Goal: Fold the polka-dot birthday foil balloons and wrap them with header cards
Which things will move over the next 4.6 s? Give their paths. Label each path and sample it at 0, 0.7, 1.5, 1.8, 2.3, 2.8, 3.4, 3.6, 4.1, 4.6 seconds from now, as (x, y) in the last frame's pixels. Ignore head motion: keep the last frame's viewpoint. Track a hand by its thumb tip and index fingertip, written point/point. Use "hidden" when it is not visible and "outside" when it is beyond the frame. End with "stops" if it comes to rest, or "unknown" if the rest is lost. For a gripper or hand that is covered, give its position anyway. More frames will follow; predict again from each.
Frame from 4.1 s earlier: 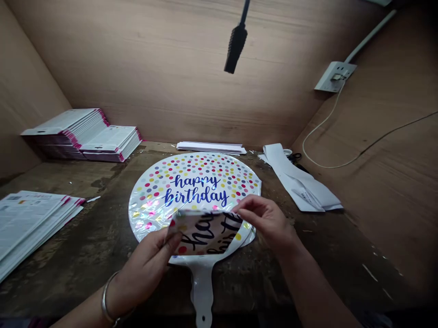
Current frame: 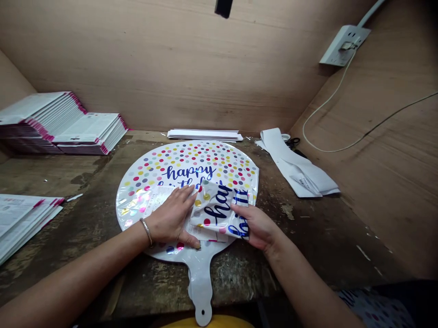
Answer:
folded polka-dot birthday balloon: (219, 210) (214, 200) (232, 216) (225, 208) (218, 218) (221, 215) hidden hidden hidden hidden
white printed card sleeve: (179, 214) (178, 214) (179, 215) (181, 214) (182, 215) (181, 216) (190, 220) (188, 210) (198, 206) (196, 204)
left hand: (196, 249)/(203, 194) (196, 243)/(202, 194) (192, 244)/(200, 192) (191, 242)/(199, 191) (190, 243)/(200, 192) (188, 245)/(198, 193) (194, 250)/(207, 199) (186, 241)/(206, 220) (188, 239)/(190, 214) (189, 238)/(189, 216)
right hand: (228, 207)/(222, 198) (224, 196)/(218, 188) (238, 211)/(235, 210) (232, 211)/(224, 188) (218, 232)/(205, 219) (244, 202)/(245, 205) (215, 210)/(213, 212) (223, 218)/(213, 207) (206, 224)/(207, 226) (196, 231)/(188, 233)

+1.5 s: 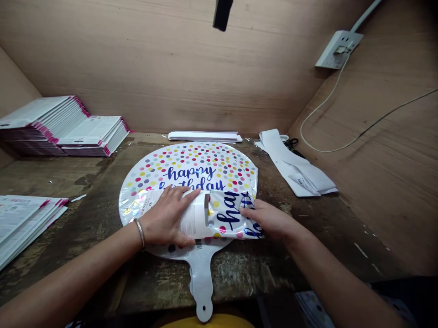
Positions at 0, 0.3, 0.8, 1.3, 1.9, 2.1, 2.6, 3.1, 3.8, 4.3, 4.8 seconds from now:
folded polka-dot birthday balloon: (231, 215) (225, 207) (218, 217) (221, 214) hidden hidden hidden hidden hidden hidden hidden
white printed card sleeve: (181, 214) (182, 213) (183, 214) (182, 215) (191, 219) (189, 209) (198, 205) (197, 204) stops
left hand: (193, 242)/(201, 191) (192, 241)/(199, 191) (191, 241)/(201, 191) (189, 243)/(198, 192) (195, 248)/(208, 198) (187, 239)/(207, 219) (189, 238)/(191, 213) (190, 237)/(190, 215) stops
right hand: (238, 210)/(235, 209) (231, 210)/(224, 187) (218, 230)/(205, 218) (244, 201)/(244, 205) (215, 209)/(213, 211) (223, 217)/(213, 207) (207, 223)/(207, 225) (196, 230)/(189, 232) (201, 231)/(190, 234) (193, 224)/(188, 225) (205, 220)/(206, 227)

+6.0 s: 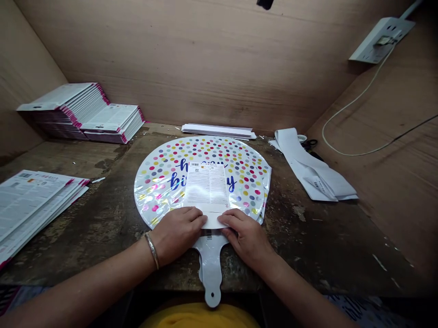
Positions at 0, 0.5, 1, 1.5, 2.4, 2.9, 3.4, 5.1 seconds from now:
white printed card sleeve: (206, 193) (206, 188) (209, 188) (212, 198) (212, 200) (208, 195) (206, 198) (107, 105)
left hand: (201, 229)/(207, 221) (203, 213)/(200, 213) (200, 208)/(186, 177) (214, 225)/(212, 206) (212, 218)/(206, 200) (213, 220)/(207, 204) (208, 214)/(203, 203) (116, 124)/(115, 116)
right hand: (225, 228)/(217, 221) (218, 214)/(223, 219) (220, 214)/(223, 205) (245, 208)/(235, 209) (227, 225)/(225, 210) (226, 240)/(218, 241) (270, 253)/(264, 258) unknown

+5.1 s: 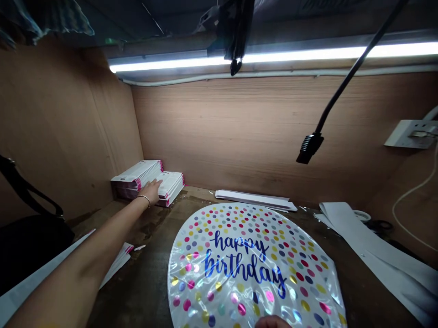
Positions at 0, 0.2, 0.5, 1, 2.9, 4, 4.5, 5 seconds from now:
polka-dot birthday foil balloon: (245, 261) (245, 261) (243, 269) (245, 269) hidden (260, 294) (260, 285) (254, 291)
left hand: (168, 194)/(168, 187) (203, 270)/(211, 256) outside outside outside/(253, 308) outside/(257, 313) (254, 301)/(263, 281) outside/(238, 268)

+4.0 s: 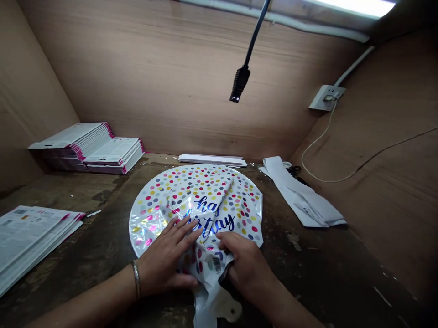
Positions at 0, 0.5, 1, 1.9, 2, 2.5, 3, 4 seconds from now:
polka-dot birthday foil balloon: (209, 220) (209, 215) (207, 221) (197, 214) (197, 213) (199, 208) (196, 207) (193, 210)
left hand: (193, 277)/(203, 230) (201, 223)/(210, 210) (185, 245)/(191, 206) (157, 245)/(168, 239) (154, 244)/(167, 236) (160, 201)/(152, 208) (149, 206)/(141, 211) unknown
right hand: (230, 257)/(218, 252) (225, 259)/(208, 261) (238, 249)/(231, 255) (246, 256)/(231, 236) (248, 252)/(232, 236) (243, 206)/(244, 214) (243, 208)/(246, 216) (248, 207)/(249, 212)

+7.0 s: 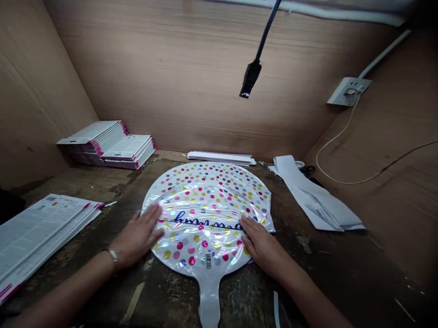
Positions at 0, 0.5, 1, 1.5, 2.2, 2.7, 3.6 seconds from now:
polka-dot birthday foil balloon: (205, 208) (206, 207) (209, 214) (199, 252) (202, 223) (198, 213) (199, 214)
left hand: (165, 232)/(165, 211) (207, 245)/(214, 224) (202, 236)/(217, 231) (175, 262)/(187, 254) (166, 233)/(167, 238) (161, 231)/(165, 231) (163, 229)/(167, 220)
right hand: (243, 237)/(239, 221) (248, 229)/(239, 228) (212, 277)/(208, 237) (249, 258)/(233, 239) (239, 229)/(233, 237) (229, 215)/(231, 222) (232, 217)/(233, 221)

